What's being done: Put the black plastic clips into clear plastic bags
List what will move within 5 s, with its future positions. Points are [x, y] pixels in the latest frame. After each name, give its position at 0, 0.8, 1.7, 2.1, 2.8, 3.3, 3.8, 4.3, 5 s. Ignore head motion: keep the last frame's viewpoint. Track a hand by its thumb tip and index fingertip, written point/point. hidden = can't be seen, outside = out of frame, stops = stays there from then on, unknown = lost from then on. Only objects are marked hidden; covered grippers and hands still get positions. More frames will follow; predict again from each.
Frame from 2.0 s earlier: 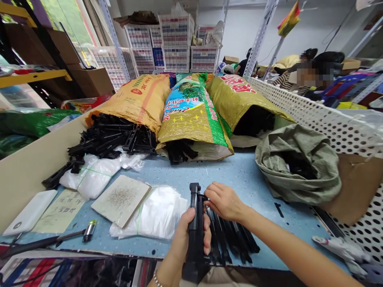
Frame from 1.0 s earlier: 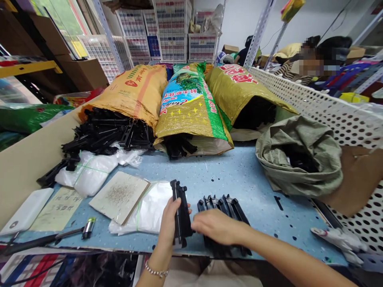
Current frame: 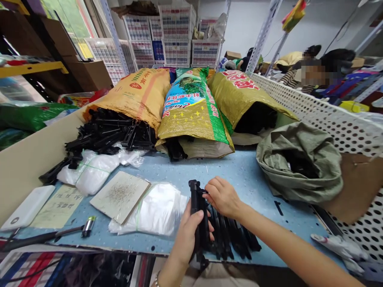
bunch of black plastic clips: [199, 220] [193, 221] [199, 219] [181, 205] [181, 209] [180, 211] [185, 244] [176, 217] outside
clear plastic bag: hidden hidden [167, 213] [165, 216] [164, 219] [164, 221] [178, 218] [178, 214] outside
left hand: [203, 209]/[201, 200] [192, 209]/[190, 204] [172, 214]/[172, 220] [168, 213]/[164, 211] [168, 217]/[163, 208] [157, 223]/[161, 220] [166, 225]/[172, 210] [178, 257]/[191, 228] outside
right hand: [204, 195]/[204, 191] [231, 220]/[230, 203] [201, 238]/[195, 226] [183, 219]/[178, 216] [181, 223]/[178, 222] [184, 225]/[184, 225] [202, 245]/[186, 252] [180, 234]/[177, 229] [179, 235]/[171, 227]

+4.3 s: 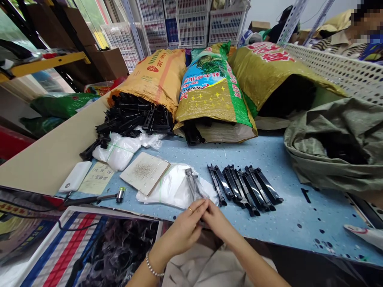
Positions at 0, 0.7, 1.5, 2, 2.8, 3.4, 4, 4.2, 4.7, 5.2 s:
bunch of black plastic clips: [196, 193] [140, 264] hidden hidden hidden hidden hidden hidden hidden hidden
bunch of black plastic clips: [220, 184] [220, 184] [220, 184] [220, 184] [220, 184] [227, 178] [256, 231] [254, 221] [247, 208] [259, 214]
clear plastic bag: [197, 191] [140, 261] hidden hidden hidden hidden hidden hidden hidden hidden
clear plastic bag: hidden [203, 202] [199, 198] [198, 193] [193, 196] [210, 200] [225, 205] [228, 209] [217, 204] [233, 208]
left hand: [198, 227]/[211, 203] [137, 271]/[144, 268] [198, 193]/[197, 199] [195, 194]/[191, 197] [181, 191]/[181, 195] [197, 200]/[204, 194] [213, 205]/[223, 192] [214, 210]/[225, 194] [201, 201]/[210, 192] [231, 185]/[230, 188]
right hand: [200, 208]/[196, 204] [198, 209]/[190, 202] [201, 194]/[202, 197] [204, 191]/[205, 198] [207, 197]/[206, 201] [232, 190]/[228, 180] [271, 249]/[261, 251] [268, 241]/[255, 238] [253, 219]/[245, 212] [271, 231]/[274, 243]

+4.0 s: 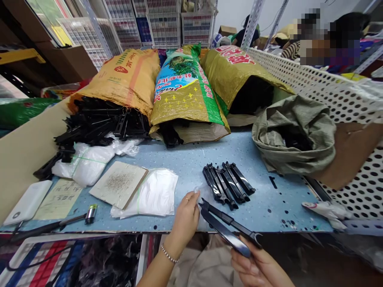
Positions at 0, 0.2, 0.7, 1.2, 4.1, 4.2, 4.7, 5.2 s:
bunch of black plastic clips: [229, 227] [228, 217] [222, 205] [233, 209] hidden hidden hidden hidden
clear plastic bag: [205, 204] [206, 208] [196, 205] [212, 206] hidden hidden hidden hidden
left hand: [194, 207]/[202, 192] [194, 212]/[203, 194] [181, 205]/[189, 194] [209, 183]/[209, 187] unknown
right hand: [245, 240]/[237, 244] [242, 233]/[232, 232] [229, 214]/[223, 208] [245, 222]/[249, 233] unknown

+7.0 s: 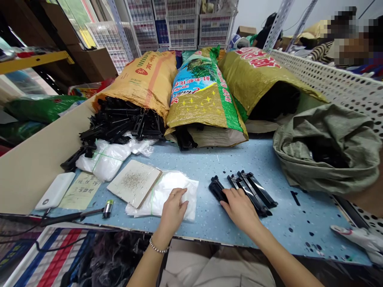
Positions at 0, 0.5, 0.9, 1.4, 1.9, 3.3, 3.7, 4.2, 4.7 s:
bunch of black plastic clips: [220, 194] [206, 186] [204, 204] [202, 205] [184, 198] hidden hidden hidden hidden
left hand: [185, 202]/[189, 190] [185, 206]/[188, 190] [184, 204]/[184, 187] [185, 212]/[193, 190] [182, 216]/[191, 203] [136, 203]/[141, 189] [144, 210]/[150, 197] [183, 199]/[182, 203] [181, 199]/[177, 205]
right hand: [223, 203]/[220, 196] [202, 199]/[204, 183] [214, 208]/[212, 191] [210, 207]/[203, 213] [192, 223]/[184, 214] [162, 206]/[155, 202] [184, 190]/[178, 189] [208, 205]/[205, 203] [193, 200]/[189, 197]

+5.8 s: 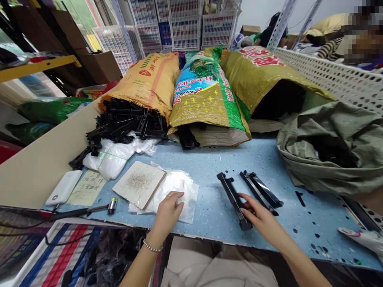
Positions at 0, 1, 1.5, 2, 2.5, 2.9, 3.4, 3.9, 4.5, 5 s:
bunch of black plastic clips: [234, 201] [193, 195] hidden hidden hidden hidden hidden hidden hidden hidden
clear plastic bag: [184, 196] [193, 193] hidden hidden hidden hidden hidden hidden hidden hidden
clear plastic bag: hidden hidden hidden [189, 193] [186, 194] [194, 201] stops
left hand: [182, 202]/[186, 195] [191, 233]/[209, 213] unknown
right hand: [240, 210]/[235, 197] [199, 212]/[200, 210] [205, 204]/[201, 198] [216, 203]/[211, 197] [210, 202]/[206, 199] [199, 191]/[200, 197] [200, 193]/[199, 197] [194, 203]/[195, 197] [198, 198]/[199, 200] [204, 204]/[204, 200]

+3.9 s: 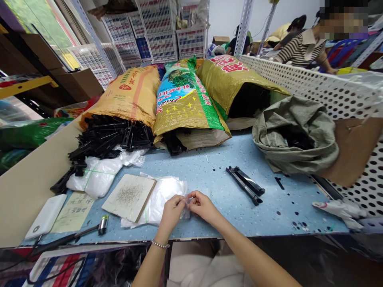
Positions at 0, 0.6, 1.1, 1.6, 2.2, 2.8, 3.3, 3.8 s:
bunch of black plastic clips: [245, 184] [245, 184] [245, 184] [245, 184] [225, 219] [202, 203] hidden hidden
clear plastic bag: [186, 204] [187, 205] [188, 206] [195, 209] [199, 201] [199, 198] hidden hidden
clear plastic bag: hidden hidden hidden hidden hidden [220, 195] [203, 197] [165, 200]
left hand: [186, 201]/[188, 205] [186, 204]/[186, 205] [181, 203]/[183, 202] [189, 205]/[191, 206] [199, 208]/[201, 189] [209, 231]/[217, 209] unknown
right hand: [187, 206]/[187, 200] [189, 200]/[191, 203] [196, 205]/[196, 202] [228, 197]/[224, 191] [230, 223]/[227, 227] [206, 210]/[203, 207] [208, 203]/[207, 205] [164, 201]/[163, 203]

